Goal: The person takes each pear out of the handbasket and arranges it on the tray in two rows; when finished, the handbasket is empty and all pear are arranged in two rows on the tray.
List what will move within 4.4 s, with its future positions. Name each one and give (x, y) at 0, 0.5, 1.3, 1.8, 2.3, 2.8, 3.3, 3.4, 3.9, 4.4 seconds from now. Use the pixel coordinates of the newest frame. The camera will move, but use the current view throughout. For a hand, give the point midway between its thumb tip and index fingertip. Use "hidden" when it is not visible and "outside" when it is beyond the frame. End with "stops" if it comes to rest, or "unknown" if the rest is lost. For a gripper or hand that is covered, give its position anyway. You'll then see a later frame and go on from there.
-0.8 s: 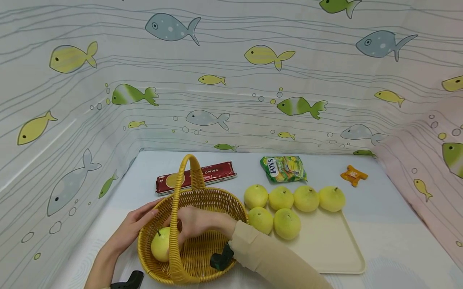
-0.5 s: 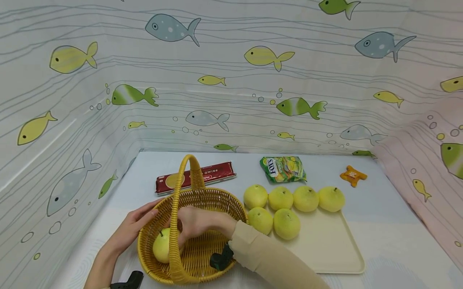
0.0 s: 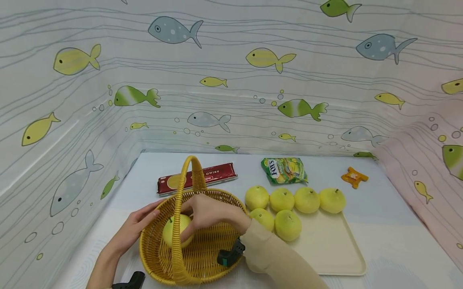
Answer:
yellow-green pear with stem: (178, 231) (198, 219) (220, 219) (235, 214) (253, 213) (276, 210) (296, 207) (300, 206) (312, 207) (318, 208)
right hand: (172, 233) (191, 218) (214, 216) (231, 212) (250, 210) (274, 208) (295, 204) (300, 203) (312, 205) (318, 206)

